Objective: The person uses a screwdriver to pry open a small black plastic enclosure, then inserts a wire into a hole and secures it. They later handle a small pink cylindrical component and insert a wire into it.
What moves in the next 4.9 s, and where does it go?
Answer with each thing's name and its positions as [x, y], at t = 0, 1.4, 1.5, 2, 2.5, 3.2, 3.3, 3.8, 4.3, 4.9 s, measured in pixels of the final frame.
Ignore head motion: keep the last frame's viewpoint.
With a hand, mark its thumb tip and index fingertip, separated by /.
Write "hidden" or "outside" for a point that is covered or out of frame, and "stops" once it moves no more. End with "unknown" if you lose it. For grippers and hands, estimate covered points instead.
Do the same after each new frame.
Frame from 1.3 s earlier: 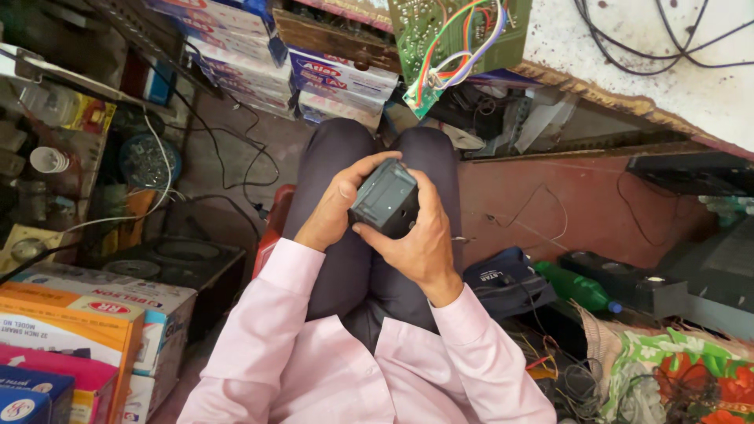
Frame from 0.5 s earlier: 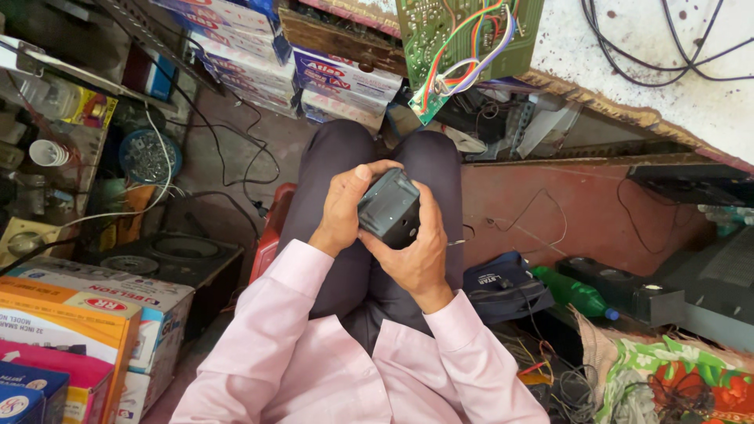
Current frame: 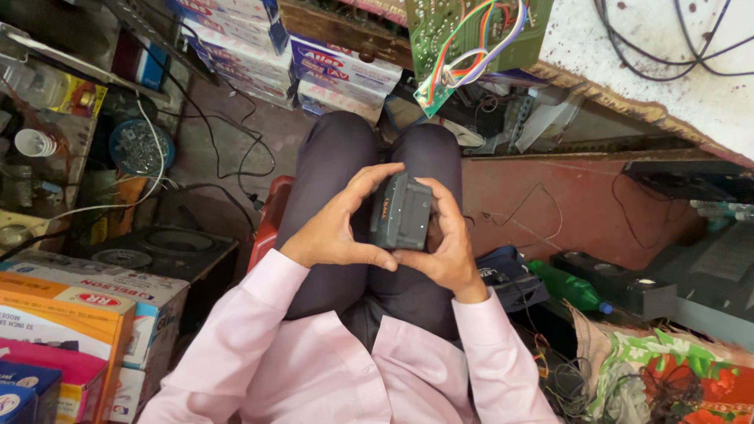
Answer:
small black speaker enclosure: [402, 213] [377, 210] [381, 209] [389, 225] [383, 219] stops
green-handled screwdriver: hidden outside outside outside outside outside [75, 167] [303, 218] [293, 196] [309, 172]
left hand: [392, 267]/[398, 169] [359, 239]/[366, 164] [359, 236]/[370, 162] [371, 255]/[387, 175] [322, 226]/[314, 205] outside [13, 158]/[31, 146] [230, 164]/[252, 178] [243, 168]/[259, 164] [273, 172]/[278, 161]
right hand: [391, 256]/[417, 179] [372, 244]/[393, 169] [377, 245]/[397, 167] outside outside [336, 255]/[328, 261] [375, 254]/[366, 256] [354, 261]/[382, 248] [322, 212]/[349, 220] [360, 192]/[358, 194]

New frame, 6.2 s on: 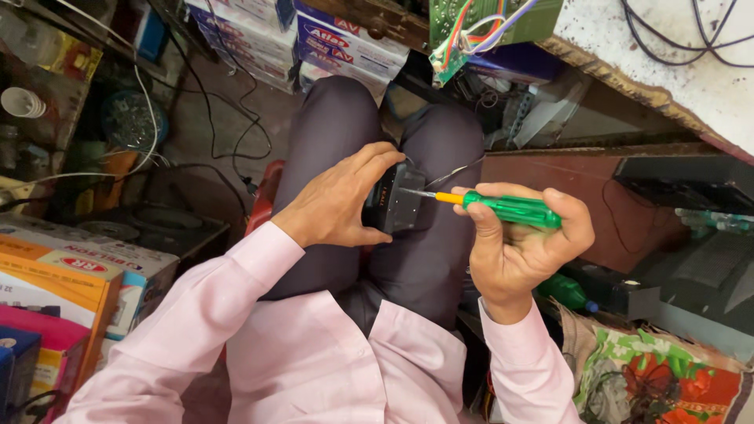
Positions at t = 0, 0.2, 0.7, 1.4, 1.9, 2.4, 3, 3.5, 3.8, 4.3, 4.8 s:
small black speaker enclosure: [397, 198] [396, 198] [396, 199] [395, 200] [394, 198] [399, 206] [399, 205] [397, 201] [394, 200] [396, 199] [382, 181]
green-handled screwdriver: [495, 207] [493, 209] [487, 213] [473, 210] [462, 204] [496, 245] [474, 273] [473, 286] [476, 281] [467, 277] [485, 280]
left hand: [384, 239]/[400, 158] [384, 237]/[398, 158] [381, 241]/[397, 158] [379, 232]/[397, 162] [378, 230]/[397, 162] [382, 240]/[403, 176] [383, 255]/[394, 170] [373, 245]/[389, 185] [375, 248]/[380, 183] [369, 233]/[387, 182] [380, 227]/[363, 140]
right hand: [475, 205]/[546, 198] [471, 203]/[544, 199] [471, 208]/[543, 207] [446, 207]/[511, 199] [439, 205]/[496, 195] [491, 251]/[516, 241] [472, 283]/[477, 252] [470, 298]/[477, 268] [472, 291]/[482, 262] [460, 291]/[475, 264] [463, 273]/[474, 264]

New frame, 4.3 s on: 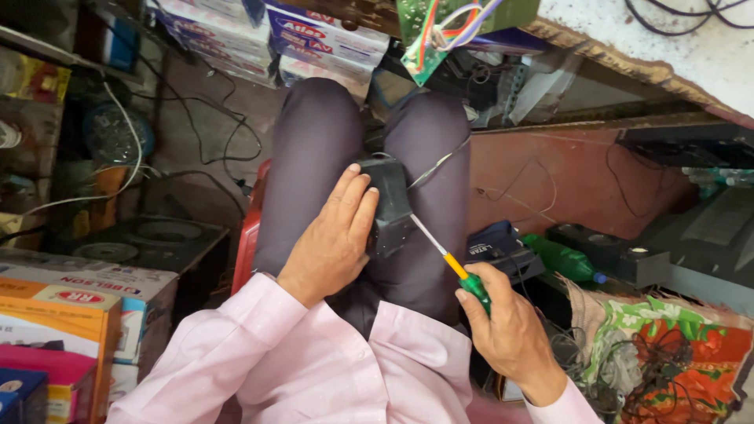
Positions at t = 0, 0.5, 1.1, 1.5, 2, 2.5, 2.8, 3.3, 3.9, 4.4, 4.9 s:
small black speaker enclosure: [386, 205] [368, 192] [344, 171] [340, 179] [336, 183] [354, 169] [362, 164] [362, 169] [367, 209] [373, 220] [373, 215]
green-handled screwdriver: [467, 279] [485, 282] [467, 220] [446, 193] [426, 201] [442, 230] [467, 252] [472, 252] [483, 251] [470, 258] [431, 263]
left hand: [362, 241]/[374, 190] [370, 241]/[344, 151] [281, 140]/[336, 132] [266, 144]/[337, 137] [265, 141]/[329, 141] [289, 131]/[348, 131] [297, 129]/[361, 129] [299, 131]/[361, 124] [302, 169]/[387, 132] [314, 184]/[397, 150] [349, 217]/[391, 159]
right hand: [460, 295]/[474, 266] [461, 277]/[472, 266] [433, 213]/[436, 197] [411, 195]/[413, 163] [392, 202]/[395, 183] [413, 234]/[425, 210] [445, 255]/[454, 234] [452, 250]/[460, 239] [467, 254]/[475, 243] [443, 251]/[451, 249] [437, 285]/[444, 257]

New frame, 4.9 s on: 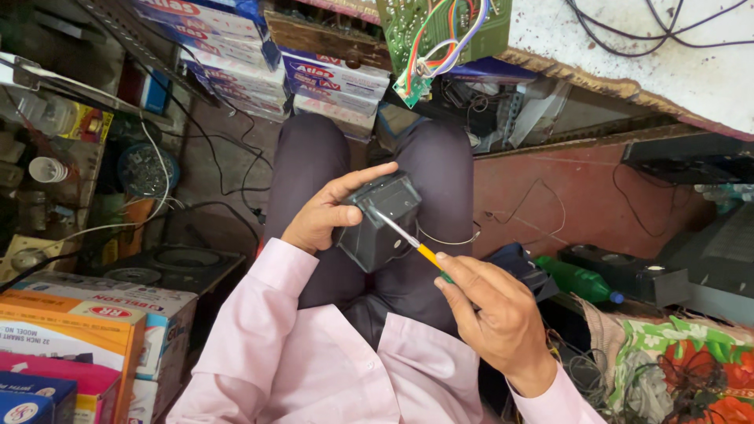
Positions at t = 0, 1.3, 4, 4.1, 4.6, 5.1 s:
small black speaker enclosure: [379, 219] [363, 237] [88, 115] [95, 116] [125, 139] [320, 190]
green-handled screwdriver: [434, 259] [665, 173] [713, 89] stops
thin grey speaker wire: [450, 243] [450, 243] [490, 221] [482, 214] [508, 214] hidden
left hand: [357, 219]/[395, 170] [345, 222]/[392, 172] [16, 167]/[48, 80] [33, 164]/[63, 83] [37, 171]/[77, 74] [316, 253]/[326, 79]
right hand: [440, 281]/[445, 252] [655, 189]/[663, 180] [659, 235]/[651, 227] [657, 232]/[649, 226] [702, 237]/[696, 237] unknown

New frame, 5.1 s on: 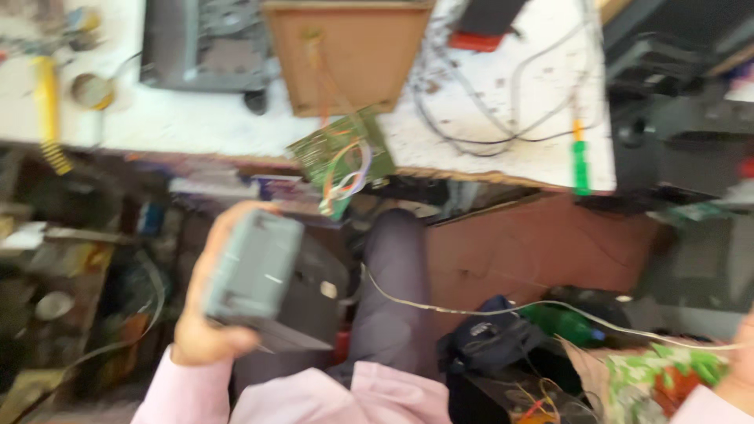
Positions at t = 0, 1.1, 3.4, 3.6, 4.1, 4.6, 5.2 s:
small black speaker enclosure: [277, 283] [489, 95] stops
thin grey speaker wire: hidden [465, 310] hidden [288, 282] [340, 294] [354, 294] [339, 291]
pink cylindrical battery: hidden hidden outside [166, 269] [333, 289] [339, 300] [332, 310]
left hand: [249, 335]/[260, 211] [448, 161]/[446, 121] outside [157, 273]/[156, 248] [333, 303]/[335, 273] [339, 315]/[342, 280] [333, 308]/[336, 285]

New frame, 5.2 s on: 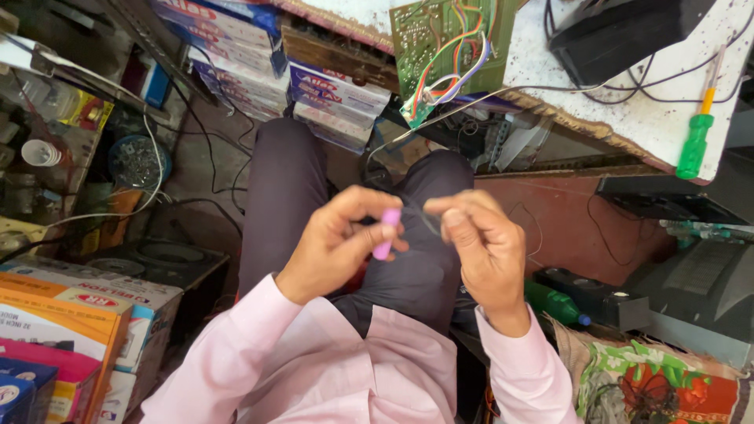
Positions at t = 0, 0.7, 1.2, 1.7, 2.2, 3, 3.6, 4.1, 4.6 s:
thin grey speaker wire: [421, 212] [405, 205] [396, 203] [395, 203] [394, 202] [403, 207] [405, 217] [406, 221] [401, 207]
pink cylindrical battery: [386, 233] [381, 214] [380, 215] [379, 214] [377, 214] [380, 232] [382, 234] [382, 241] [374, 231]
left hand: [389, 231]/[397, 207] [370, 195]/[374, 192] [368, 194]/[369, 192] [367, 193]/[366, 192] [367, 193]/[366, 192] [383, 228]/[388, 203] [385, 241]/[384, 206] [383, 244]/[388, 218] [370, 221]/[367, 202]
right hand: [446, 216]/[436, 214] [406, 236]/[402, 226] [394, 240]/[396, 240] [394, 240]/[396, 238] [393, 240]/[395, 239] [414, 216]/[410, 203] [416, 218]/[413, 214] [418, 219]/[416, 217] [418, 218]/[427, 194]

